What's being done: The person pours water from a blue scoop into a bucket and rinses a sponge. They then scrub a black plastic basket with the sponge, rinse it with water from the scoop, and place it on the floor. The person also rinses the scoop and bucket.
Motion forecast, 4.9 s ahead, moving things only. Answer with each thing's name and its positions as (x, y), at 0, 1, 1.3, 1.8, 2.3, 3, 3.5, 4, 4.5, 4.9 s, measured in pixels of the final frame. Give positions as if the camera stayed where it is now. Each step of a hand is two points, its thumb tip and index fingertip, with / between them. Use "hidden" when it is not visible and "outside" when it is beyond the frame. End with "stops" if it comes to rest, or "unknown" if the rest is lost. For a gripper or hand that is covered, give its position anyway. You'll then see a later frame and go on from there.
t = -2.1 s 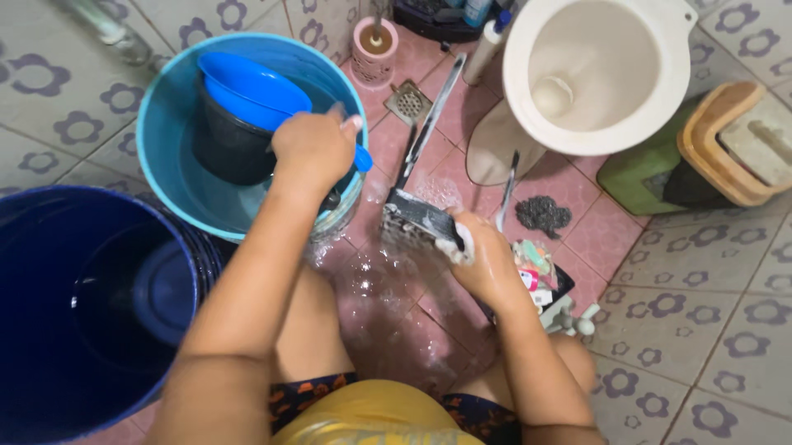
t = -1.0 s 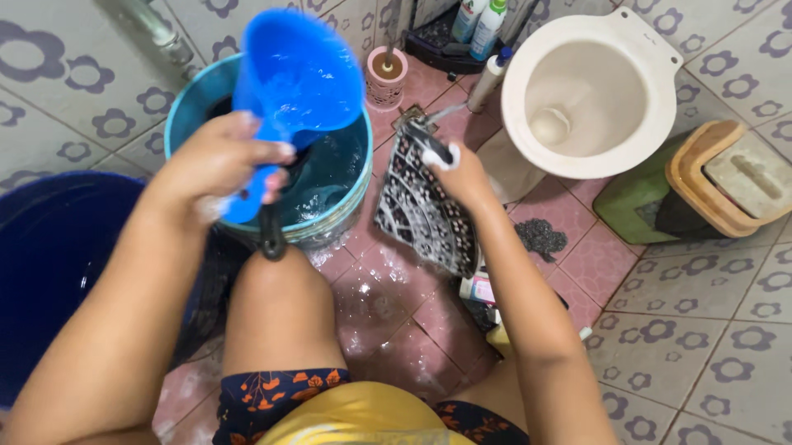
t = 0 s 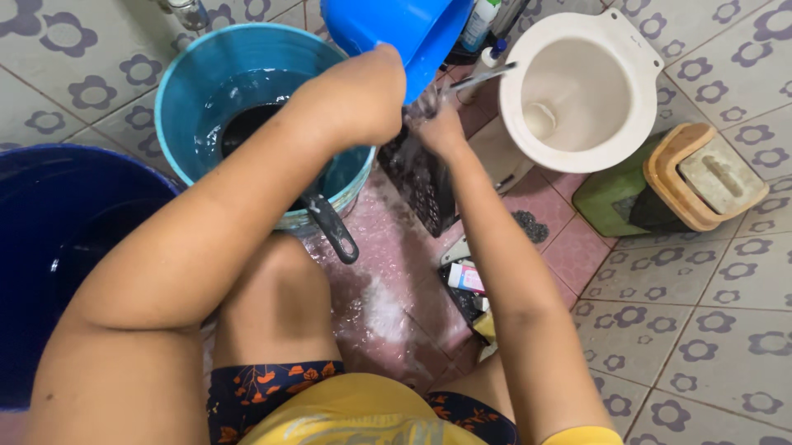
blue plastic water scoop: (396, 31) (379, 36) (271, 72) (266, 86) (289, 5) outside (268, 58) (243, 111) (293, 79) (410, 62)
black plastic corner basket with legs: (421, 176) (437, 187) (437, 183) (435, 198) (433, 176) (437, 195) (427, 178) (437, 183) (419, 166) (423, 188)
left hand: (379, 112)/(376, 88) (370, 86)/(361, 50) (282, 152)/(268, 126) (251, 143)/(247, 154) (288, 77)/(279, 79) (417, 58)/(410, 29) (264, 142)/(251, 117) (250, 162)/(241, 174) (279, 164)/(260, 147) (405, 131)/(386, 100)
right hand: (405, 115)/(412, 91) (465, 120)/(463, 95) (433, 152)/(423, 105) (428, 139)/(424, 107) (431, 131)/(435, 89) (425, 151)/(423, 110) (445, 120)/(443, 102) (446, 137)/(449, 100) (421, 131)/(419, 92) (419, 145)/(418, 101)

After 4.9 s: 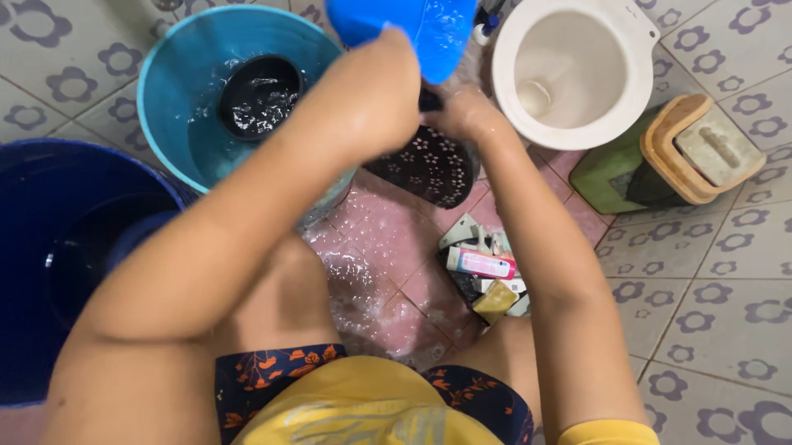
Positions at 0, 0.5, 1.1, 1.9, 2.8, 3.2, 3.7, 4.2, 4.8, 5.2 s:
blue plastic water scoop: (408, 27) (431, 47) (467, 54) (464, 47) (240, 106) (233, 91) (233, 91) (233, 91) (233, 91) (245, 70)
black plastic corner basket with legs: (427, 163) (441, 184) (513, 162) (487, 165) (480, 128) (486, 122) (476, 210) (521, 221) (484, 181) (493, 158)
left hand: (408, 98)/(386, 67) (399, 62)/(381, 83) (410, 65)/(392, 80) (453, 98)/(452, 92) (264, 174)/(223, 157) (362, 175)/(355, 177) (366, 192)/(386, 196) (424, 142)/(431, 153) (416, 127)/(413, 124) (313, 137)/(264, 144)
right hand: (420, 118)/(417, 73) (502, 153)/(503, 127) (590, 219)/(570, 204) (548, 201)/(528, 192) (556, 186)/(538, 174) (562, 190)/(545, 177) (579, 257)/(580, 229) (617, 259)/(626, 227) (570, 196)/(578, 172) (576, 183)/(598, 158)

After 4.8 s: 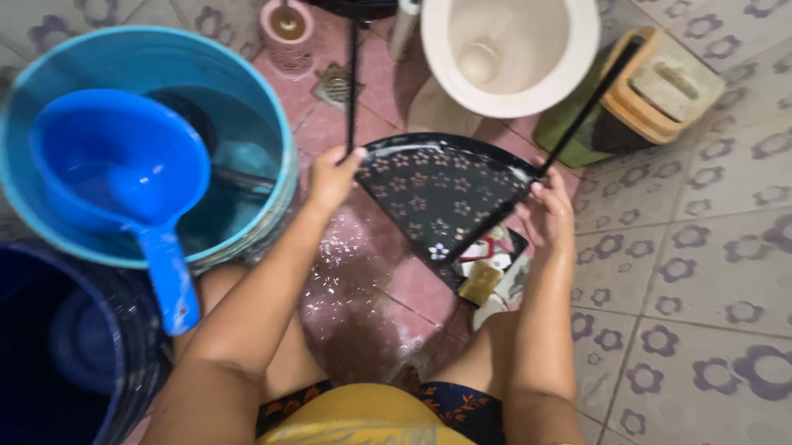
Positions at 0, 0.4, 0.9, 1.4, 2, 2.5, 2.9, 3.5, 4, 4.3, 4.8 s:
blue plastic water scoop: (120, 163) (142, 148) (123, 171) (151, 186) (265, 83) (363, 57) (305, 103) (122, 223) outside stops
black plastic water scoop: (192, 127) (192, 127) (192, 127) (192, 127) (192, 127) (192, 127) (192, 127) (192, 127) (282, 145) (268, 171) (211, 126)
black plastic corner basket with legs: (445, 192) (450, 167) (452, 169) (453, 170) (456, 185) (446, 176) (430, 175) (428, 182) (429, 182) (441, 190) (428, 184)
left hand: (365, 150)/(363, 146) (241, 195)/(193, 210) (133, 239)/(107, 229) (127, 220)/(130, 215) (251, 174)/(244, 167) (381, 109)/(351, 76) (327, 122)/(322, 126) (196, 204)/(206, 212) (263, 139)/(261, 132) (281, 159)/(278, 140) (237, 167)/(229, 143)
right hand: (535, 192)/(540, 165) (536, 181)/(555, 150) (529, 170)/(545, 138) (530, 169)/(545, 137) (488, 149)/(484, 122) (433, 119)/(427, 107) (430, 137)/(412, 113) (453, 136)/(431, 108) (457, 138)/(440, 111) (470, 141)/(453, 114) (458, 140)/(440, 112)

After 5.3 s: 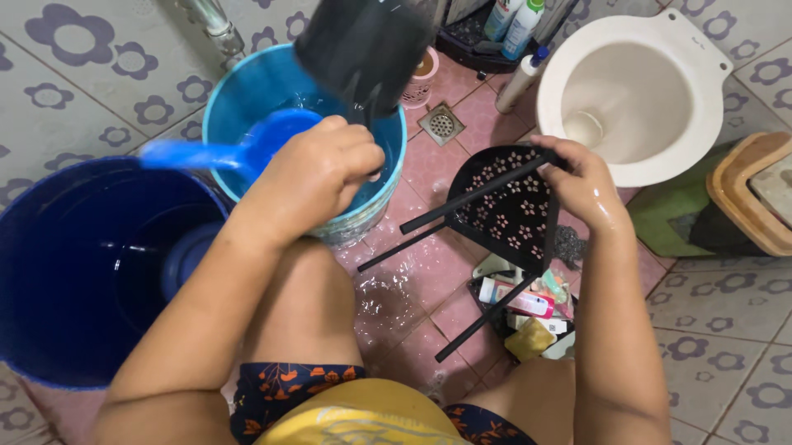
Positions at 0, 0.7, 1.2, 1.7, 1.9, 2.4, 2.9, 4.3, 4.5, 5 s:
blue plastic water scoop: (275, 138) (275, 138) (275, 138) (275, 138) (275, 138) (376, 109) (353, 93) (302, 179) stops
black plastic water scoop: (365, 47) (76, 234) (97, 284) stops
black plastic corner basket with legs: (507, 204) (507, 197) (513, 200) (506, 198) (507, 188) (517, 190) (515, 194) (510, 159) (519, 171) (499, 159)
left hand: (368, 174)/(371, 170) (159, 276)/(139, 229) outside unknown
right hand: (542, 170)/(533, 143) (552, 159)/(547, 132) (547, 163)/(537, 137) (543, 164)/(533, 135) (548, 165)/(537, 134) (556, 169)/(546, 138) (557, 168)/(551, 140) (588, 179)/(596, 142) (601, 205)/(618, 187) (570, 219)/(575, 194)

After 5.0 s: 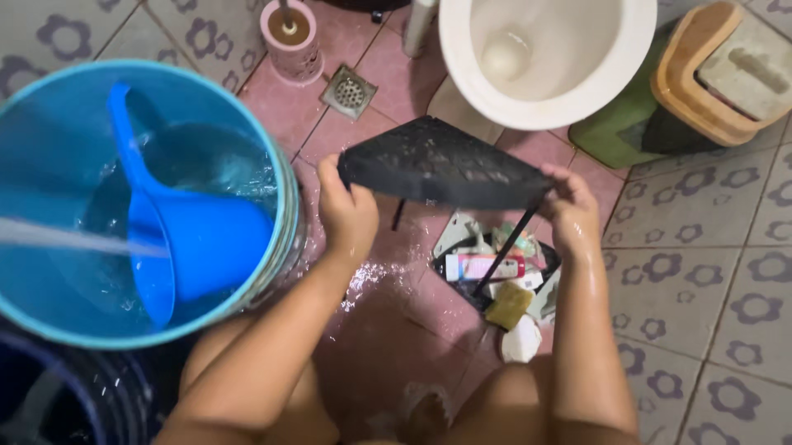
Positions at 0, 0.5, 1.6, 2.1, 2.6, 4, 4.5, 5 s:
black plastic corner basket with legs: (439, 167) (473, 216) hidden outside outside outside outside outside
left hand: (355, 178)/(343, 151) (415, 273)/(371, 216) unknown
right hand: (546, 202)/(546, 171) (565, 232)/(575, 201) unknown

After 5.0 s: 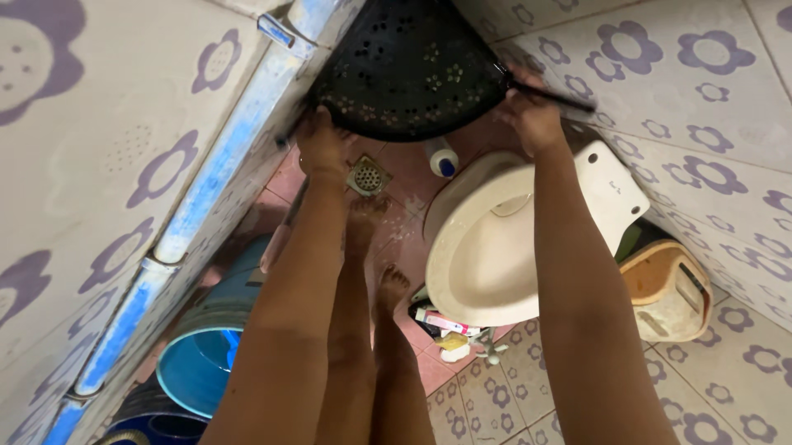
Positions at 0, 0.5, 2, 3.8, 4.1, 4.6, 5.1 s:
black plastic corner basket with legs: (411, 72) (410, 75) (399, 73) (393, 71) (427, 75) (430, 81) (440, 84)
right hand: (513, 96)/(513, 71) (512, 99)/(515, 80) outside unknown

